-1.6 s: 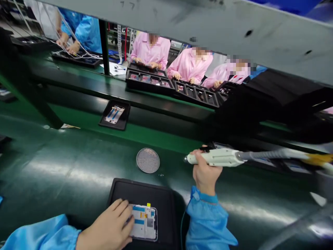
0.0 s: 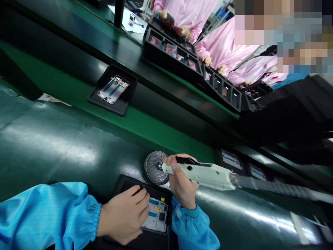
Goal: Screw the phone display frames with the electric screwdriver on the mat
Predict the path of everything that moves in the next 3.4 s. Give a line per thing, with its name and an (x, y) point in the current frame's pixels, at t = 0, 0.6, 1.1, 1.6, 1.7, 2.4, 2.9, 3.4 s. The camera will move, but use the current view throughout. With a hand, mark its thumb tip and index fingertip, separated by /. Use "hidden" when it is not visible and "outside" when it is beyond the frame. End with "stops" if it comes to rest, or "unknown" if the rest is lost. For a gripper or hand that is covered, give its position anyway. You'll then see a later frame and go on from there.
white electric screwdriver: (202, 174) (224, 230) (217, 227) (215, 226) (216, 227) (215, 229) (213, 235) (210, 238)
right hand: (174, 161)/(181, 157) (182, 205)/(189, 198) (176, 202)/(183, 194) (176, 202)/(183, 195) (175, 201)/(182, 194) (175, 204)/(181, 196) (172, 206)/(178, 199) (168, 205)/(172, 204)

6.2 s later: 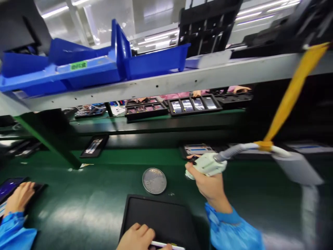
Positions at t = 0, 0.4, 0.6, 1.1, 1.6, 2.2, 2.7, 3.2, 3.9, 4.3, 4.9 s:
white electric screwdriver: (207, 165) (209, 165) (211, 165) (209, 164) (207, 164) (206, 164) (219, 162) (229, 161) (210, 155) (246, 157) (189, 169)
black tray: (158, 226) (158, 226) (158, 226) (158, 226) (158, 226) (158, 226) (158, 236) (137, 150) (131, 146) stops
phone display frame with blue strips: (161, 245) (160, 242) (161, 241) (162, 240) (162, 241) (159, 224) (154, 227) (134, 148) (129, 145) stops
black tray: (198, 151) (198, 151) (198, 151) (198, 151) (198, 151) (198, 151) (198, 151) (198, 151) (179, 150) (156, 185) (153, 237)
phone display frame with blue strips: (198, 149) (198, 149) (198, 149) (198, 149) (198, 149) (198, 149) (198, 149) (198, 149) (179, 148) (155, 181) (154, 231)
left hand: (158, 243)/(166, 240) (151, 249)/(170, 242) (152, 245)/(167, 238) (152, 243)/(164, 236) (149, 239)/(160, 235) (151, 218)/(159, 213) (143, 204)/(147, 208) (128, 149)/(126, 149) (166, 159)/(165, 155) (127, 205)/(129, 203) (139, 221)/(136, 234)
right hand: (186, 162)/(190, 158) (188, 163)/(191, 158) (189, 163)/(191, 158) (188, 163)/(190, 159) (187, 163)/(191, 159) (187, 163)/(192, 160) (197, 160)/(203, 157) (208, 157)/(215, 155) (198, 156)/(201, 154) (226, 154)/(231, 155) (171, 167)/(176, 163)

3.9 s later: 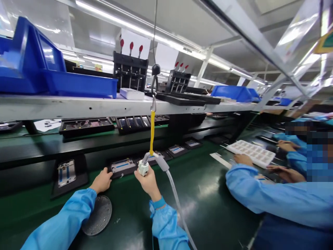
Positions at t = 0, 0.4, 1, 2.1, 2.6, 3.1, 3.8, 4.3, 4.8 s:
white electric screwdriver: (144, 167) (162, 164) (128, 187) (103, 195) (102, 195) (101, 236) (96, 241) (95, 247) (100, 246)
black tray: (123, 167) (97, 221) outside stops
phone display frame with blue strips: (123, 165) (94, 217) outside stops
left hand: (112, 179)/(111, 175) outside outside outside outside outside outside outside outside
right hand: (136, 170)/(138, 168) (152, 164)/(156, 164) (113, 191)/(118, 184) (93, 201)/(94, 194) (93, 202)/(94, 193) (91, 249)/(89, 234) outside/(86, 237) outside/(84, 248) outside/(84, 248)

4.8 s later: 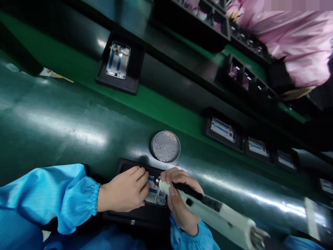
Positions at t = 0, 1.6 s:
phone display frame with blue strips: (149, 190) (164, 231)
left hand: (146, 202)/(147, 182) (144, 234)/(160, 228)
right hand: (171, 184)/(174, 182) outside

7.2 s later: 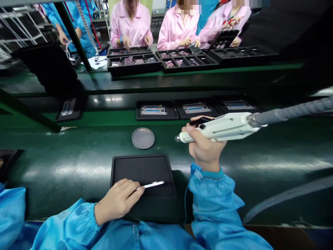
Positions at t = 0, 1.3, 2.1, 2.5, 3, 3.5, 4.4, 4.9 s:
white electric screwdriver: (221, 128) (222, 122) (161, 137) stops
phone display frame with blue strips: (147, 185) (146, 179) (139, 186) (138, 187) (138, 187) (138, 186) (139, 187) (141, 182)
left hand: (136, 192)/(143, 188) (103, 185)/(112, 172) (131, 188)/(138, 178) (130, 187)/(139, 178) (131, 188)/(139, 178) (132, 188)/(139, 178) (131, 188)/(139, 177) (134, 191)/(137, 172)
right hand: (188, 126)/(193, 121) (189, 121)/(195, 115) (148, 187)/(143, 177) (150, 187)/(143, 182) (151, 185)/(143, 182) (151, 185)/(143, 183) (152, 186)/(143, 182) (165, 166)/(168, 159)

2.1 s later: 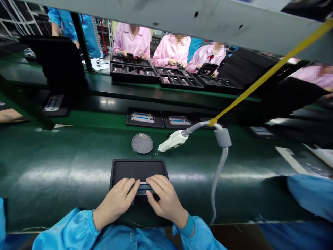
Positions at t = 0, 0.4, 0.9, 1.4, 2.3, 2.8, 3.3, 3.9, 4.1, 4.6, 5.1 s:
white electric screwdriver: (173, 142) (173, 142) (173, 142) (173, 142) (173, 142) (173, 142) (189, 136) (208, 128) (205, 126) (202, 125) (197, 129)
black tray: (139, 181) (139, 181) (139, 181) (139, 181) (139, 181) (139, 181) (140, 185) (83, 113) (85, 112) (81, 111) (81, 111)
phone display frame with blue strips: (143, 188) (141, 189) (142, 189) (142, 188) (143, 190) (142, 185) (135, 181) (78, 109) (82, 107) (79, 108) (79, 108)
black tray: (145, 119) (145, 119) (145, 119) (145, 119) (145, 119) (145, 119) (145, 119) (145, 119) (145, 119) (121, 120) (138, 189)
phone display frame with blue strips: (143, 117) (143, 117) (143, 117) (143, 117) (143, 117) (143, 117) (143, 117) (143, 117) (143, 117) (119, 117) (135, 186)
left hand: (131, 191)/(139, 181) (131, 190)/(141, 181) (132, 191)/(141, 181) (132, 191)/(140, 181) (132, 192)/(140, 181) (132, 195)/(137, 175) (133, 170)/(131, 166) (77, 107)/(72, 104) (88, 108)/(85, 104) (115, 126)/(115, 125) (130, 196)/(130, 197)
right hand: (150, 190)/(146, 180) (152, 190)/(146, 185) (153, 188)/(146, 185) (152, 188)/(146, 185) (153, 189)/(146, 185) (166, 170)/(169, 164) (179, 133)/(182, 133) (196, 124)/(200, 127) (193, 124)/(197, 127) (193, 121)/(197, 120) (181, 126)/(189, 122)

